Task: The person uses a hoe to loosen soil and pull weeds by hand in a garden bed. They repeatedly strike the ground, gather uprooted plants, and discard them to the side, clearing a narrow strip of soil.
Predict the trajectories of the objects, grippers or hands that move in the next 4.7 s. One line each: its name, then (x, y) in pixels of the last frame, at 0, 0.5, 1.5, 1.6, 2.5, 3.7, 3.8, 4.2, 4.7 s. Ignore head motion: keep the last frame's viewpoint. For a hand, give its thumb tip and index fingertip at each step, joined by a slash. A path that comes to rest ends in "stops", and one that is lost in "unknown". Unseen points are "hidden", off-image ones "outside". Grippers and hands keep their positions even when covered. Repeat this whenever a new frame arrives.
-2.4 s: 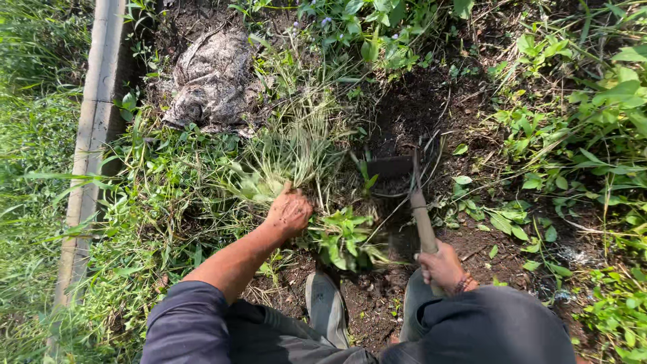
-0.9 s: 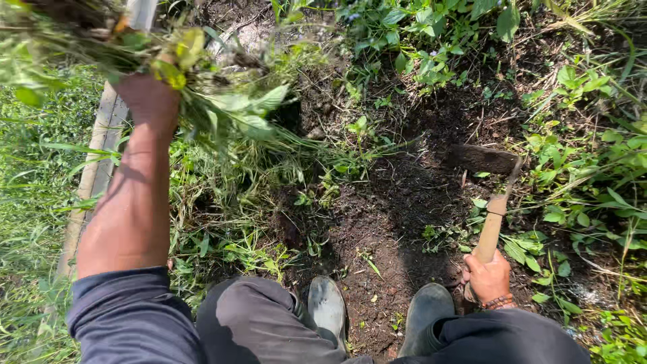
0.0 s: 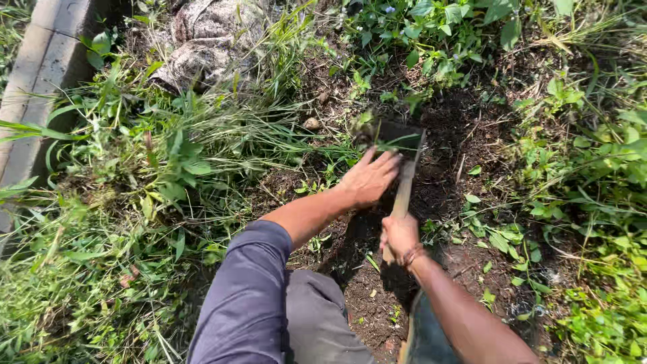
hand hoe with wooden handle: (407, 172) (401, 191) (372, 228) (367, 220) (392, 208) (391, 188) (392, 187) (390, 182) (353, 208)
small weed clump with roots: (349, 154) (348, 157) (342, 178) (311, 178) (320, 194) (284, 178) (272, 158) (125, 58) hidden
left hand: (382, 181)/(392, 167) (343, 156)/(341, 162) (318, 172)/(314, 179) (292, 166)/(287, 172) (308, 220)/(299, 209) (279, 195)/(275, 188) (259, 173)/(253, 159) (119, 47)/(57, 21) (320, 202)/(302, 172)
right hand: (384, 215)/(386, 216) (381, 225)/(381, 231) (352, 272)/(353, 275) (352, 276)/(356, 278) (364, 254)/(365, 255) (373, 239)/(378, 238) (373, 237)/(378, 236) (370, 234)/(375, 233) (346, 258)/(349, 254)

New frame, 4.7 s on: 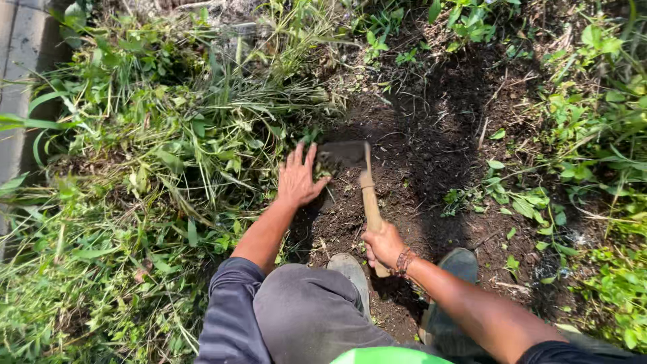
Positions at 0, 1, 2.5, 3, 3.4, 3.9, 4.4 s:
hand hoe with wooden handle: (366, 182) (628, 86) (460, 59) (448, 91) (419, 127) (362, 149) (429, 134)
clump of soil and small weeds: hidden hidden (528, 21) (528, 21) (528, 21) (455, 59) (374, 157)
left hand: (331, 178)/(310, 148) (254, 136)/(252, 98) (366, 122)/(338, 91) (357, 123)/(332, 95) (363, 121)/(338, 94) (362, 127)/(338, 101) (339, 143)/(312, 116)
right hand: (363, 234)/(365, 229) (534, 98)/(530, 103) (420, 108)/(424, 107) (411, 145)/(414, 145) (385, 165)/(386, 171) (363, 202)/(364, 200) (394, 174)/(391, 179)

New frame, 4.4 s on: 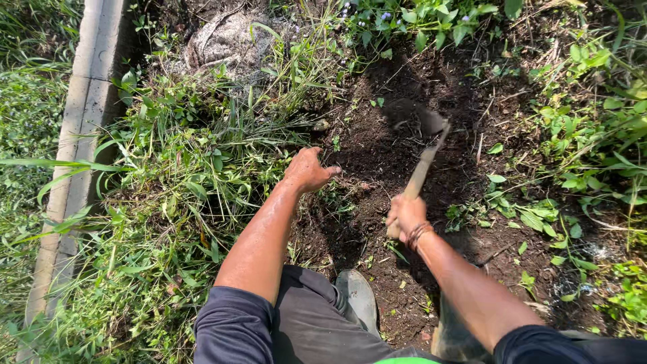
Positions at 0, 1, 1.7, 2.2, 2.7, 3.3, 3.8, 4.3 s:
hand hoe with wooden handle: (428, 156) (460, 172) (452, 175) (448, 166) (461, 167) (462, 164) (462, 155) outside
clump of soil and small weeds: (329, 187) (177, 117) hidden hidden hidden hidden hidden hidden
bunch of long grass stalks: (278, 101) (278, 101) (226, 118) (292, 158) (269, 161) (288, 171) (267, 183) (284, 168)
left hand: (340, 170)/(317, 147) (265, 127)/(204, 108) (207, 118)/(223, 123) (266, 167)/(265, 164) (252, 171)/(242, 171) (359, 205)/(370, 174) (245, 199)/(241, 198) (294, 159)/(283, 138)
right hand: (397, 195)/(395, 200) (429, 216)/(432, 218) (423, 215)/(431, 212) (420, 208)/(426, 208) (445, 214)/(449, 215) (441, 210)/(446, 213) (457, 202)/(465, 203) outside

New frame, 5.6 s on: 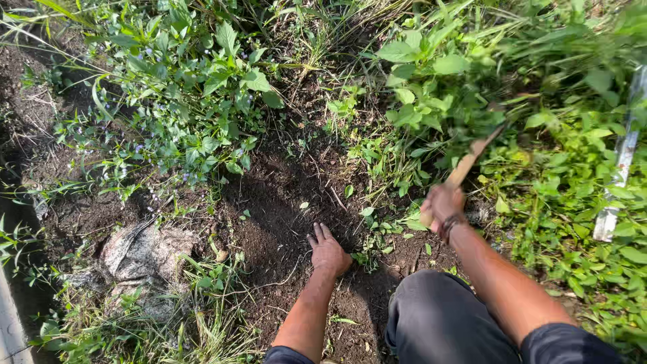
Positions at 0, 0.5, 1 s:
hand hoe with wooden handle: (476, 149) (471, 134) (563, 121)
right hand: (460, 176)/(466, 175) (450, 160)/(450, 162) (469, 163)/(472, 168)

